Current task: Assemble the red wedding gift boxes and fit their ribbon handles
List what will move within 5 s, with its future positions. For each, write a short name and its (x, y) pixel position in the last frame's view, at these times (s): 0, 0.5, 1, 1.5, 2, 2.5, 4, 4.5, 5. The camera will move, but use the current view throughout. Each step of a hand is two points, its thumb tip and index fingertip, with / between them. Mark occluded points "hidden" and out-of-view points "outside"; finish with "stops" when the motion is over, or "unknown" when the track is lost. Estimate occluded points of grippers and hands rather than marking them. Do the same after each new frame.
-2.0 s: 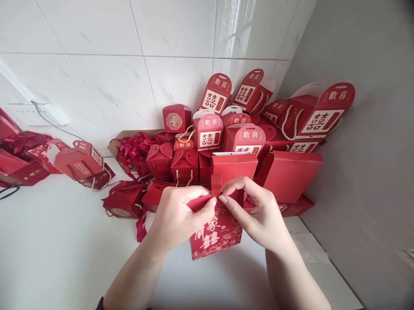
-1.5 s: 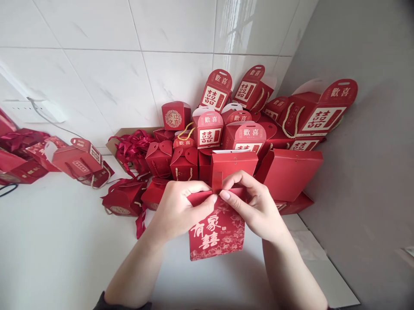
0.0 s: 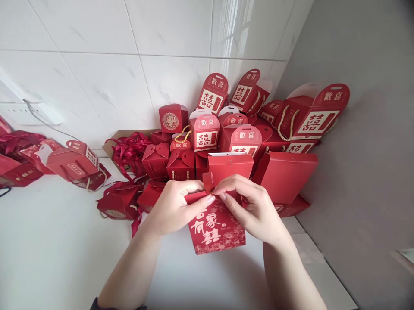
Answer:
red floral gift bag with strap handle: (216, 224) (214, 223) (216, 233) (217, 227) (222, 230) (216, 217) (26, 251) (31, 272) outside
left hand: (213, 196)/(211, 200) (209, 193)/(208, 197) (213, 196)/(211, 204) (223, 201)/(220, 205) (211, 187)/(196, 204) (213, 190)/(208, 200) outside (29, 295)/outside (17, 235)/outside
right hand: (224, 195)/(216, 197) (219, 194)/(215, 195) (220, 191)/(219, 192) (217, 190)/(224, 195) (223, 186)/(229, 200) (217, 187)/(218, 190) (217, 204)/(220, 212) (218, 203)/(221, 211) (214, 202)/(218, 210)

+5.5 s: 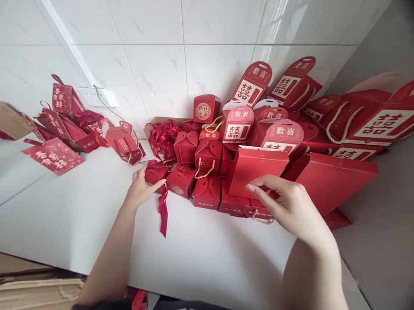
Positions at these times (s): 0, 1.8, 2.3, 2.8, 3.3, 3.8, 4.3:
small red gift box with gold emblem: (156, 175) (125, 158) stops
red strap handle with flower and gold stud: hidden (158, 163) (165, 162) (175, 160) (206, 188) (213, 190) (215, 191)
left hand: (162, 180)/(146, 164) (151, 165)/(153, 157) unknown
right hand: (250, 188)/(251, 194) (240, 228)/(247, 243) (237, 226)/(245, 241) (225, 216)/(221, 215) (213, 198)/(211, 192) (223, 190)/(216, 187) (219, 189)/(216, 192)

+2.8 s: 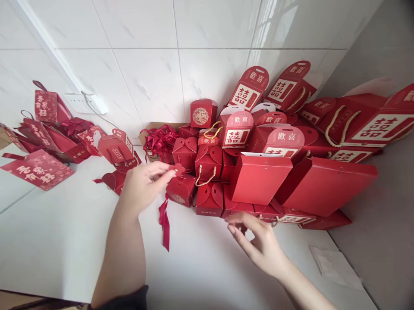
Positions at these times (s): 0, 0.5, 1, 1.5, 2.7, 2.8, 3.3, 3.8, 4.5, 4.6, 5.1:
red strap handle with flower and gold stud: (177, 171) (215, 203) (223, 205) (225, 205) (221, 192) (222, 194) (221, 189) (225, 195) (224, 199) (228, 217) (224, 222)
left hand: (174, 173)/(171, 174) (206, 203)/(212, 202) (225, 214)/(222, 212) (228, 208)/(214, 199) (217, 197)/(220, 199) (218, 196)/(223, 198) (223, 196)/(223, 190) (221, 194)/(224, 195) (219, 199)/(219, 207) (221, 208)/(220, 221) (224, 219)/(221, 220)
right hand: (233, 228)/(229, 227) (224, 214)/(222, 208) (234, 205)/(227, 203) (229, 203)/(226, 207) (226, 195)/(225, 198) (234, 190)/(229, 196) (232, 198)/(228, 197) (227, 199)/(226, 194) (230, 209)/(225, 192) (240, 214)/(222, 187) (227, 223)/(227, 219)

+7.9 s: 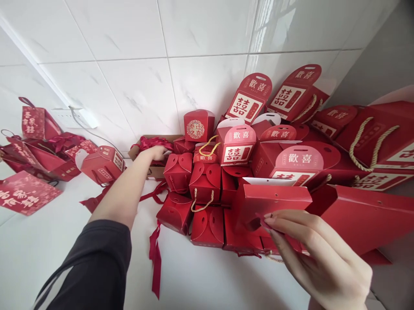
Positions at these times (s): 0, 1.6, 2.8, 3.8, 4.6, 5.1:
red strap handle with flower and gold stud: (257, 223) (299, 286) outside outside outside outside
white illustrated wedding card: hidden (134, 132) (252, 304) outside outside outside
plain red gift bag: (270, 204) (270, 204) (270, 204) (278, 220) (229, 292) (233, 309)
right hand: (277, 226)/(269, 227) (305, 284)/(309, 292) outside outside outside outside

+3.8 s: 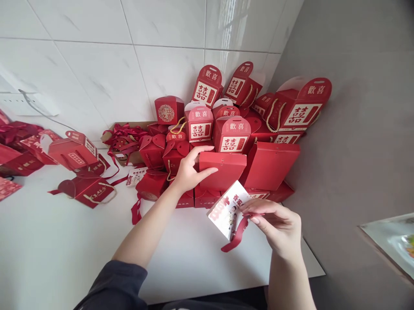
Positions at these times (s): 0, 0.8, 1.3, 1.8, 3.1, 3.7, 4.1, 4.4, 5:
red strap handle with flower and gold stud: (239, 233) (230, 273) (232, 249) (232, 249) (216, 218) (231, 231) (228, 232) (207, 236) hidden
white illustrated wedding card: (228, 211) (212, 267) (218, 230) (219, 229) (208, 204) (222, 215) (218, 214) (198, 221) (187, 221)
plain red gift bag: (221, 171) (191, 222) (193, 228) (194, 223) (196, 227) (195, 228) (196, 228) (193, 229) (189, 230)
left hand: (217, 171)/(210, 148) (184, 233)/(187, 232) (186, 241)/(186, 245) (188, 217)/(193, 212) (192, 220)/(193, 217) (192, 221)/(193, 219) (192, 222)/(193, 218) (189, 222)/(193, 217) (183, 217)/(188, 207)
right hand: (249, 217)/(250, 216) (231, 270)/(231, 267) (230, 214)/(232, 215) (231, 212)/(232, 215) (221, 223)/(213, 221) (238, 237)/(229, 235) (234, 239)/(224, 237) (213, 238)/(205, 236) (190, 238)/(185, 239)

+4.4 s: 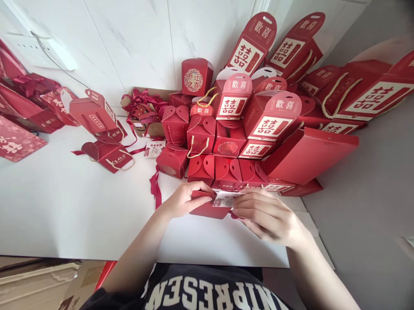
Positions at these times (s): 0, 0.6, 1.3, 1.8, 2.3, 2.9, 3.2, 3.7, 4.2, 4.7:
red strap handle with flower and gold stud: (235, 215) hidden hidden hidden hidden (229, 197) (224, 201) (218, 190) (222, 185) (212, 189)
white illustrated wedding card: (226, 200) (210, 197) (210, 200) (208, 203) (206, 203) (217, 204) (212, 202) (217, 207) (217, 207) (213, 208)
plain red gift bag: (210, 205) (207, 206) (208, 207) (209, 209) (209, 209) (213, 209) (209, 208) (216, 213) (216, 211) (212, 213)
left hand: (210, 198)/(214, 195) (206, 194)/(212, 184) (207, 193)/(215, 193) (208, 194)/(212, 193) (206, 195)/(212, 194) (213, 196)/(214, 194) (213, 197)/(215, 195) (212, 200)/(212, 198) (213, 200)/(213, 199) (209, 198)/(206, 195)
right hand: (241, 219)/(234, 216) (214, 214)/(209, 214) (218, 213)/(215, 212) (216, 203)/(216, 206) (216, 197)/(215, 195) (233, 201)/(226, 201) (211, 211)/(213, 215) (232, 189)/(223, 181) (232, 184)/(245, 167) (217, 188)/(213, 191)

